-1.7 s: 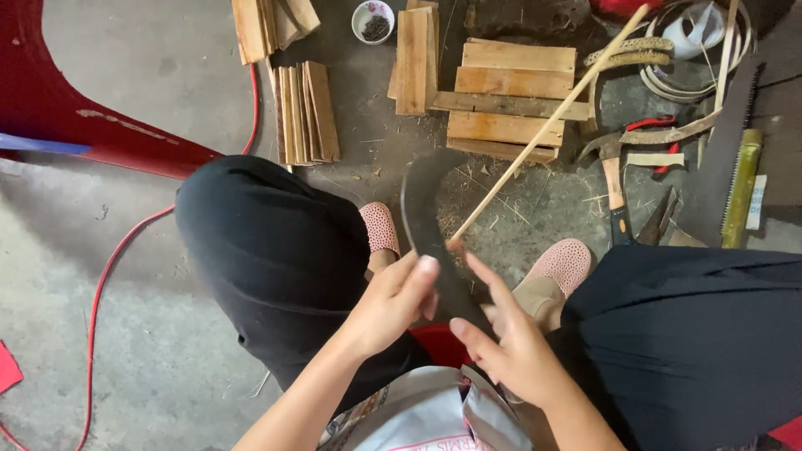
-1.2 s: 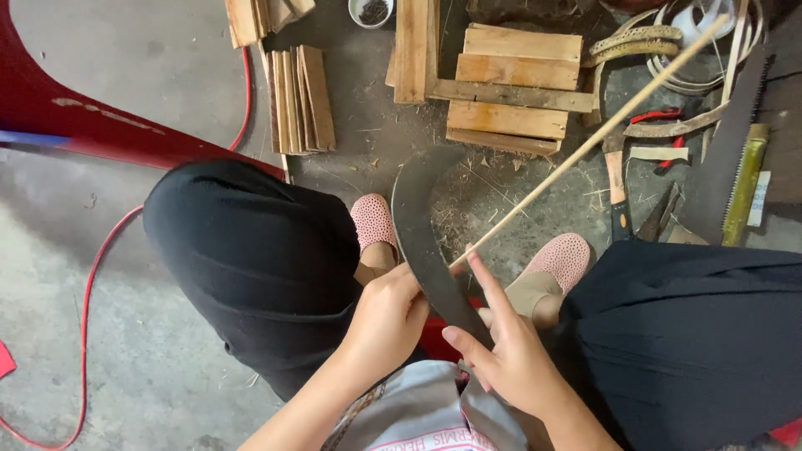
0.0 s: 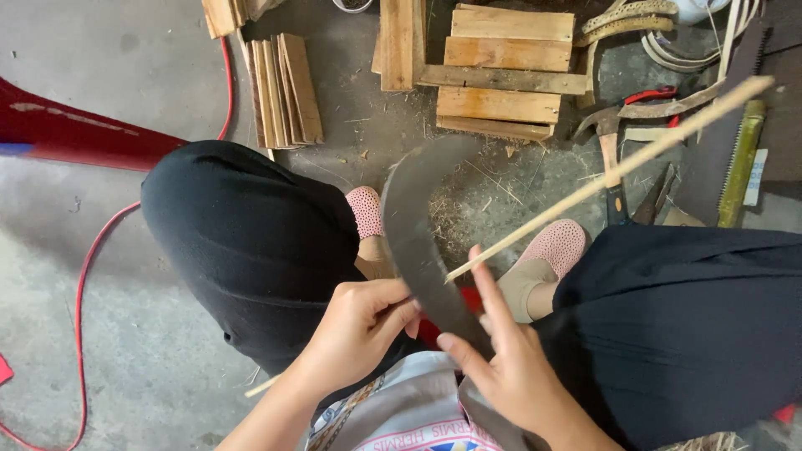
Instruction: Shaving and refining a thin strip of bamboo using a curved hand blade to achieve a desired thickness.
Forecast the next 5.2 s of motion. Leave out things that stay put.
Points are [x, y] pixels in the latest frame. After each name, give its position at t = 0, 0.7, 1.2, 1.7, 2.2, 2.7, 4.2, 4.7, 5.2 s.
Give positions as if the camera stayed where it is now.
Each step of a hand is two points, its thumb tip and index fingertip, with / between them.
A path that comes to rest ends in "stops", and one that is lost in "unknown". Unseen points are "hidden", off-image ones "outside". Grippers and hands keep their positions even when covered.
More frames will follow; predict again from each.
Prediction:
curved dark hand blade: [424, 276] [415, 279] [425, 268] [424, 271] [431, 265] [421, 271] [446, 267] [431, 271] [429, 276]
long thin bamboo strip: [469, 264] [479, 249] [469, 240] [459, 241] [456, 244] [465, 249] [512, 237] [475, 252] [468, 257]
left hand: [417, 301]/[407, 335] [401, 296]/[398, 325] [409, 282]/[392, 318] [405, 282]/[390, 318] [407, 282]/[409, 301] [408, 288]/[392, 325] [429, 278]/[423, 300] [408, 294]/[420, 303] [412, 296]/[409, 315]
right hand: [444, 336]/[477, 250] [439, 346]/[472, 260] [445, 331]/[479, 247] [443, 331]/[477, 247] [450, 323]/[483, 242] [439, 332]/[471, 255] [458, 316]/[476, 240] [444, 323]/[459, 250] [443, 332]/[457, 254]

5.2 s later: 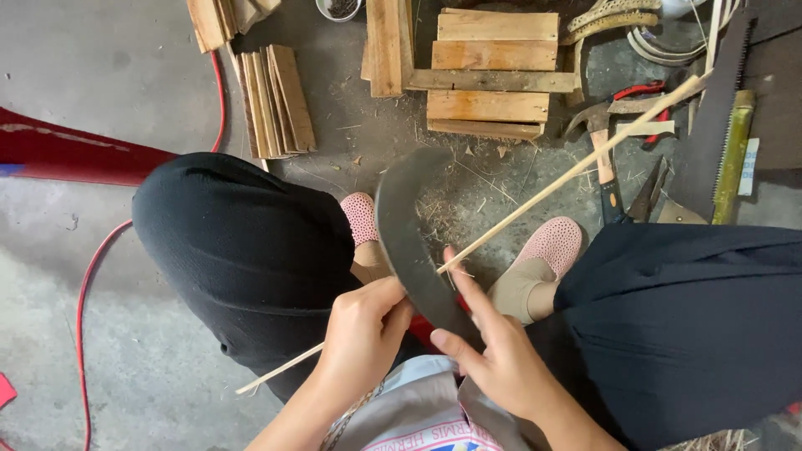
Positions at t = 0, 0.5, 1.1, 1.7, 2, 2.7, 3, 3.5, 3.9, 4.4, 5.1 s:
curved dark hand blade: [420, 278] [424, 276] [423, 276] [406, 288] [407, 289] [413, 287] [414, 284] [441, 272] [438, 271] [453, 265] [499, 261]
long thin bamboo strip: [457, 258] [453, 260] [449, 259] [468, 248] [471, 247] [481, 264] [467, 270] [445, 289] [429, 297] [404, 315] [358, 286]
left hand: [403, 299]/[401, 319] [410, 297]/[392, 328] [406, 294]/[384, 328] [395, 302]/[390, 323] [395, 302]/[399, 319] [413, 307]/[420, 318] [412, 308]/[417, 329] [424, 309]/[436, 302] [414, 315]/[427, 313] [376, 337]/[392, 338] [300, 336]/[320, 337]
right hand: [435, 334]/[447, 255] [439, 332]/[451, 255] [440, 330]/[455, 255] [430, 346]/[442, 267] [436, 349]/[451, 261] [438, 345]/[451, 259] [438, 341]/[453, 255] [456, 326]/[473, 250] [451, 322]/[467, 249] [464, 315]/[485, 240] [498, 315]/[514, 243]

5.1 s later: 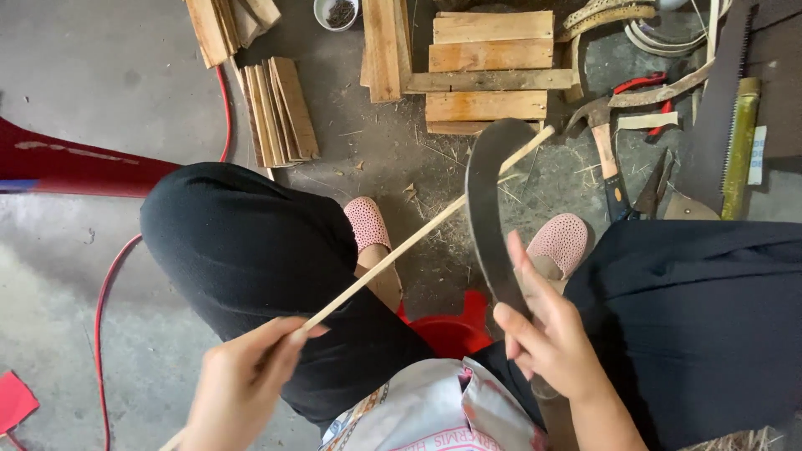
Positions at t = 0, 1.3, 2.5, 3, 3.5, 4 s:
curved dark hand blade: [495, 257] [458, 258] [456, 265] [450, 266] [425, 274] [401, 289]
long thin bamboo strip: [357, 286] [453, 252] [474, 254] [467, 255] [441, 272] [410, 291]
left hand: [301, 337]/[322, 338] [417, 281]/[431, 290] [415, 306]/[411, 295] [434, 281]/[428, 300] [415, 296]/[425, 317] [382, 313]/[387, 338]
right hand: [495, 310]/[510, 239] [468, 309]/[488, 234] [468, 320]/[479, 240] [463, 319]/[479, 240] [449, 327]/[455, 254] [435, 343]/[434, 265]

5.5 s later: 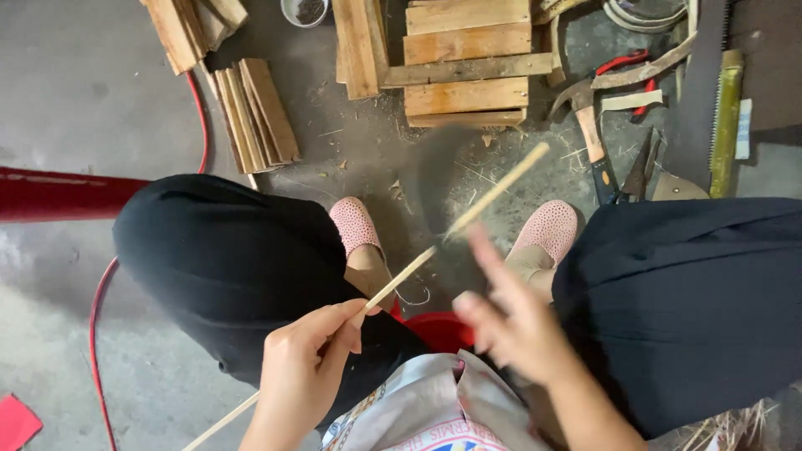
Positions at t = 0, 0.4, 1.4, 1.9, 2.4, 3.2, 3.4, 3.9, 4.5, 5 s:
curved dark hand blade: [457, 257] [429, 280] [429, 268] [487, 247] [427, 274] [456, 260] [469, 255] [460, 262] [463, 262] [444, 271]
long thin bamboo strip: [361, 312] [383, 277] [392, 290] [315, 306] [349, 298] [399, 289] [405, 284] [418, 271] [438, 277] [431, 281]
left hand: [352, 320]/[371, 317] [381, 281]/[399, 261] [400, 284]/[419, 276] [324, 305]/[346, 281] [355, 298]/[378, 276] [400, 296]/[414, 259] [387, 309]/[385, 260] [390, 291]/[386, 294] [391, 313]/[378, 315] [424, 285]/[442, 283]
right hand: [463, 301]/[478, 230] [447, 341]/[451, 248] [442, 326]/[445, 251] [483, 296]/[504, 225] [441, 334]/[463, 243] [463, 316]/[490, 230] [474, 307]/[502, 224] [467, 319]/[499, 232] [479, 317]/[493, 234] [459, 326]/[477, 240]

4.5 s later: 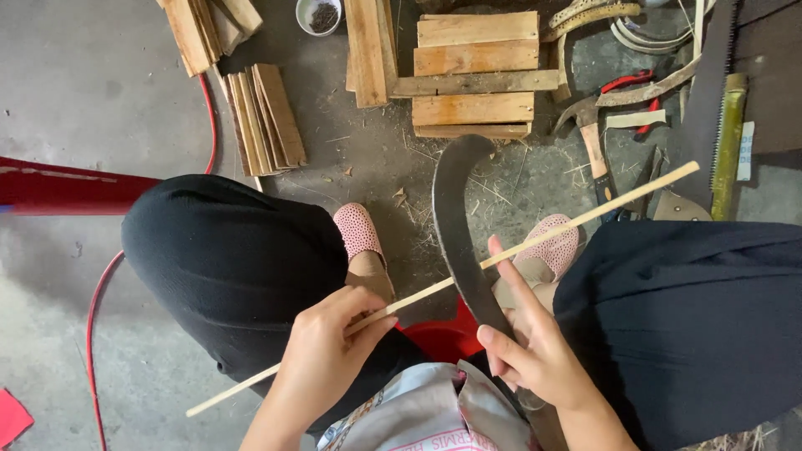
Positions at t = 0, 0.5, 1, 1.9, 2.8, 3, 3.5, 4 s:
curved dark hand blade: [466, 272] [447, 280] [431, 277] [474, 261] [432, 279] [441, 274] [423, 279] [423, 272]
long thin bamboo strip: [441, 286] [435, 290] [384, 307] [324, 318] [390, 304] [404, 299] [386, 309] [361, 323]
left hand: [393, 320]/[380, 321] [428, 293]/[445, 292] [403, 295]/[411, 297] [342, 312]/[368, 286] [400, 294]/[400, 315] [413, 293]/[423, 293] [403, 297]/[401, 318] [390, 297]/[399, 291]
right hand: [480, 327]/[497, 245] [461, 335]/[480, 251] [442, 335]/[486, 252] [477, 311]/[488, 249] [453, 333]/[469, 257] [461, 327]/[470, 258] [443, 331]/[452, 259] [439, 317]/[450, 254]

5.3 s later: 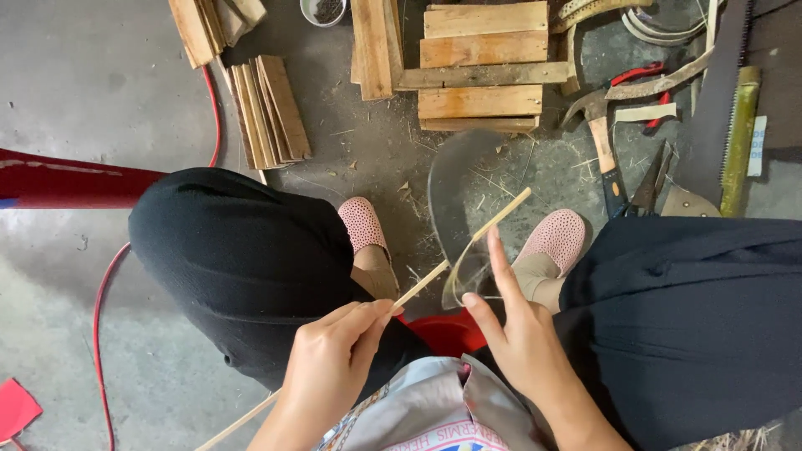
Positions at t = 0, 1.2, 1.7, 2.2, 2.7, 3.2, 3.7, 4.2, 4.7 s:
curved dark hand blade: [461, 253] [456, 258] [454, 259] [452, 258] [480, 256] [475, 257] [494, 263] [443, 274] [447, 268]
long thin bamboo strip: [357, 336] [309, 366] [308, 368] [297, 378] [305, 309] [355, 277] [353, 260] [437, 293] [420, 297]
left hand: [383, 317]/[395, 311] [316, 364]/[336, 354] [313, 368]/[331, 359] [305, 374]/[329, 366] [310, 298]/[331, 281] [369, 263]/[377, 243] [361, 245]/[372, 233] [430, 305]/[441, 302] [426, 296]/[443, 280]
right hand: [471, 298]/[494, 229] [466, 299]/[483, 234] [464, 303]/[476, 239] [461, 302]/[470, 241] [485, 291]/[485, 236] [490, 310]/[484, 244] [516, 332]/[508, 251] [466, 327]/[484, 244] [469, 322]/[490, 242]

